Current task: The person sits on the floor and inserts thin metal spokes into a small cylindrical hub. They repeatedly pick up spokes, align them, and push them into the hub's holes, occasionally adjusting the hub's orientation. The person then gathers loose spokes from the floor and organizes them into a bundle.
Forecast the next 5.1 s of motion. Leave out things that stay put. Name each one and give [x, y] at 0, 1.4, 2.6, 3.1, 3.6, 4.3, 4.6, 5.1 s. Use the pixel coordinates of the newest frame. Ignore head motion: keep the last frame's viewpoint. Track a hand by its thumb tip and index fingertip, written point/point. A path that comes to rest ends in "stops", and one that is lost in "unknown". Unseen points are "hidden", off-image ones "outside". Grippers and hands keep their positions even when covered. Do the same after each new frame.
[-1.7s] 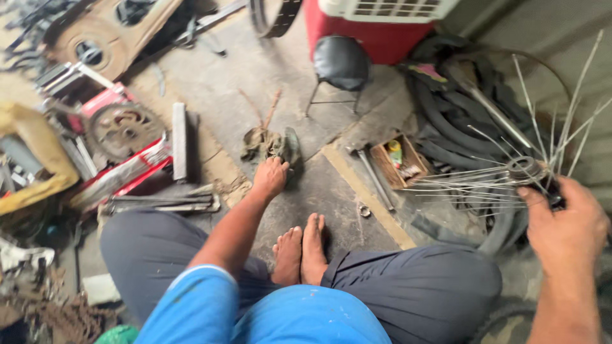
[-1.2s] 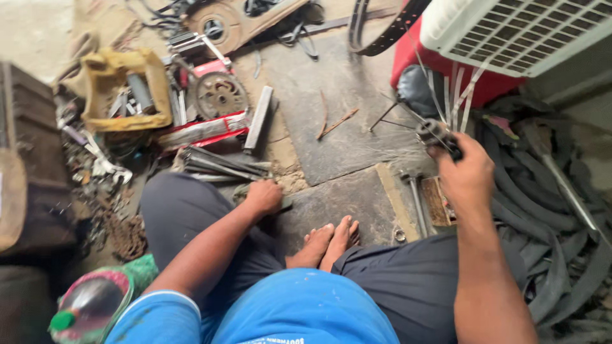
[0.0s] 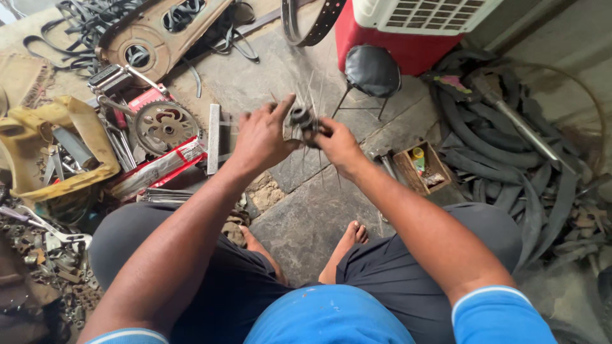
black bicycle wheel hub with spokes: [305, 124] [305, 130] [304, 131] [299, 134] [292, 125] [309, 134] [304, 136] [312, 143]
left hand: [299, 148]/[290, 101] [305, 142]/[296, 121] [294, 128]/[302, 118] [287, 131]/[298, 118] [283, 124]/[286, 111] [303, 124]/[307, 117] [296, 129]/[303, 122] [297, 135]/[312, 126]
right hand: [306, 133]/[303, 123] [330, 127]/[329, 115] [335, 129]/[338, 133] [342, 107]/[339, 109] [358, 106]/[353, 117] [346, 98]/[344, 102] [330, 133]/[330, 130] [318, 130]/[318, 137]

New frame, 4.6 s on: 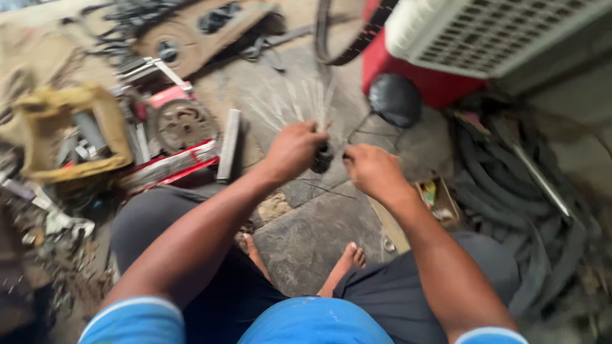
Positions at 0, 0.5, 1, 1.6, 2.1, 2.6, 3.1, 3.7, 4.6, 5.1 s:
black bicycle wheel hub with spokes: [321, 156] [329, 165] [325, 158] [325, 162] [321, 163] [317, 169] [319, 167] [319, 159] [323, 153] [319, 169]
left hand: [315, 148]/[323, 142] [316, 155]/[333, 148] [311, 151]/[324, 145] [309, 150]/[326, 147] [310, 148]/[324, 147] [308, 154]/[321, 155] [312, 153]/[326, 153] [306, 150]/[324, 143] [303, 141]/[297, 119] [321, 145]/[315, 147]
right hand: [349, 157]/[349, 154] [336, 151]/[334, 158] [385, 124]/[378, 121] [376, 126]/[372, 133] [347, 148]/[347, 159] [389, 118]/[382, 120] [356, 139]/[359, 137] [333, 178]/[333, 166] [341, 152]/[342, 158] [338, 152]/[339, 157]

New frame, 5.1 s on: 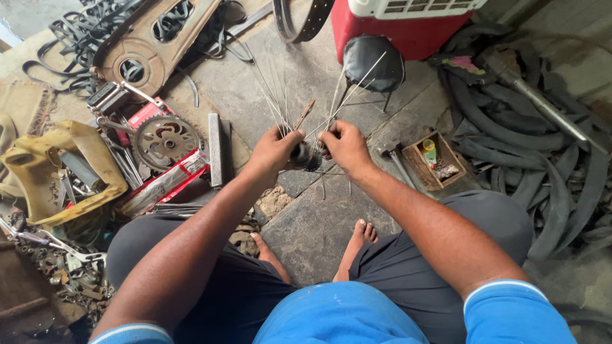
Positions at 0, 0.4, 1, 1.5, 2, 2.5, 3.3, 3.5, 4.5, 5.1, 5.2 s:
black bicycle wheel hub with spokes: [305, 156] [306, 159] [304, 155] [306, 167] [304, 161] [297, 156] [302, 154] [304, 152] [309, 143] [318, 135] [317, 134]
left hand: [300, 132]/[297, 134] [302, 135]/[302, 139] [300, 132]/[300, 137] [303, 144]/[304, 150] [299, 141]/[300, 145] [292, 133]/[292, 143] [297, 130]/[298, 139] [293, 125]/[298, 137] [311, 134]/[309, 114] [302, 147]/[300, 134] [303, 144]/[301, 139]
right hand: [321, 134]/[323, 139] [325, 132]/[326, 137] [335, 122]/[339, 113] [340, 110]/[338, 108] [334, 117]/[340, 117] [330, 118]/[335, 129] [319, 147]/[319, 139] [316, 146]/[315, 139] [306, 160]/[312, 142] [318, 143]/[323, 123] [318, 144]/[324, 122]

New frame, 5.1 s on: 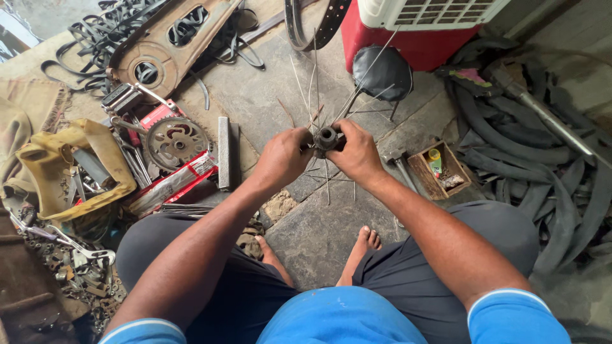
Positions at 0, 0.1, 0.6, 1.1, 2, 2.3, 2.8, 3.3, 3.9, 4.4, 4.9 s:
black bicycle wheel hub with spokes: [326, 140] [326, 140] [335, 131] [337, 125] [320, 149] [322, 151] [318, 143] [314, 135] [287, 123] [314, 137] [327, 163]
thin metal spoke: hidden hidden [302, 139] [293, 210] stops
thin metal spoke: hidden hidden hidden hidden hidden hidden [333, 150] [321, 219] stops
left hand: [310, 152]/[309, 139] [311, 150]/[309, 144] [299, 161]/[296, 157] [308, 162]/[308, 161] [321, 158]/[318, 140] [324, 165]/[321, 146] [320, 155]/[318, 140] [316, 147]/[310, 138] [298, 132]/[286, 121] [320, 151]/[317, 141] [326, 176]/[318, 165]
right hand: [326, 149]/[332, 129] [326, 150]/[333, 128] [328, 143]/[339, 124] [330, 137]/[344, 117] [336, 118]/[336, 111] [335, 136]/[342, 136] [331, 153]/[335, 140] [333, 139]/[337, 132] [324, 154]/[324, 147] [321, 140]/[332, 120] [357, 106]/[351, 116]

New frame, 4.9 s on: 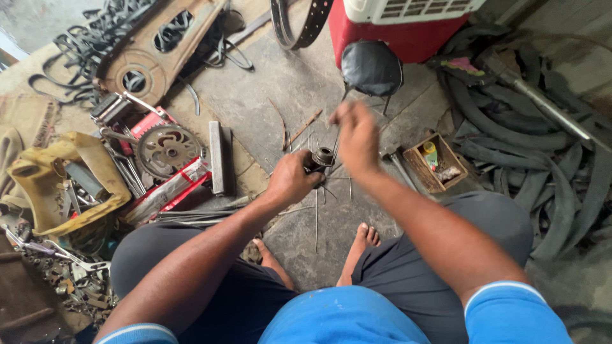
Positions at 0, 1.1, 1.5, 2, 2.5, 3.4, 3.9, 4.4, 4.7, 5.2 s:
black bicycle wheel hub with spokes: [320, 162] [305, 140] [303, 138] [304, 142] [287, 135] [305, 148] [307, 156] [281, 134] [298, 132] [295, 142]
left hand: [319, 176]/[311, 165] [308, 156]/[300, 137] [307, 149]/[300, 131] [306, 152]/[297, 135] [293, 144]/[286, 123] [307, 157]/[304, 135] [309, 166]/[309, 148] [293, 145]/[282, 124] [308, 145]/[301, 120] [299, 157]/[303, 131]
right hand: [345, 105]/[340, 115] [310, 141]/[317, 139] [318, 143]/[317, 136] [318, 133]/[319, 132] [336, 133]/[335, 130] [318, 133]/[311, 126] [320, 118]/[318, 110] [337, 134]/[340, 124] [321, 137]/[320, 138] [335, 114]/[337, 121]

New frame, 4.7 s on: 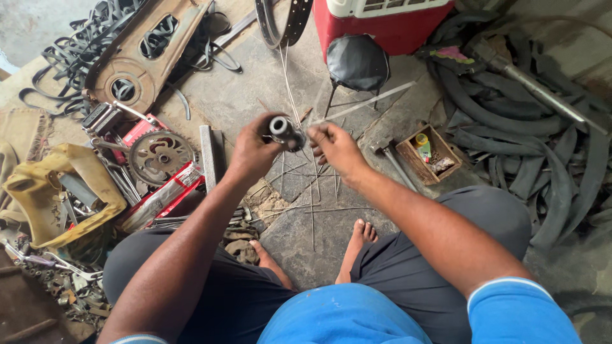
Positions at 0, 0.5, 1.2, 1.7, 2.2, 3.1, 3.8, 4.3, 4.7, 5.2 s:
black bicycle wheel hub with spokes: [285, 132] [284, 142] [297, 150] [297, 146] [310, 136] [316, 142] [320, 129] [293, 146] [294, 156] [302, 149]
left hand: [295, 145]/[287, 120] [289, 156]/[291, 130] [299, 163]/[302, 134] [299, 161]/[302, 128] [306, 146]/[302, 119] [302, 137]/[305, 125] [303, 163]/[304, 168] [269, 116]/[268, 117] [275, 127]/[281, 122] [297, 137]/[302, 116]
right hand: [309, 136]/[309, 137] [320, 111]/[324, 119] [299, 129]/[305, 108] [308, 119]/[307, 114] [308, 148]/[302, 116] [312, 154]/[312, 127] [322, 140]/[316, 114] [300, 174]/[298, 159] [288, 176]/[296, 148] [295, 169]/[299, 136]

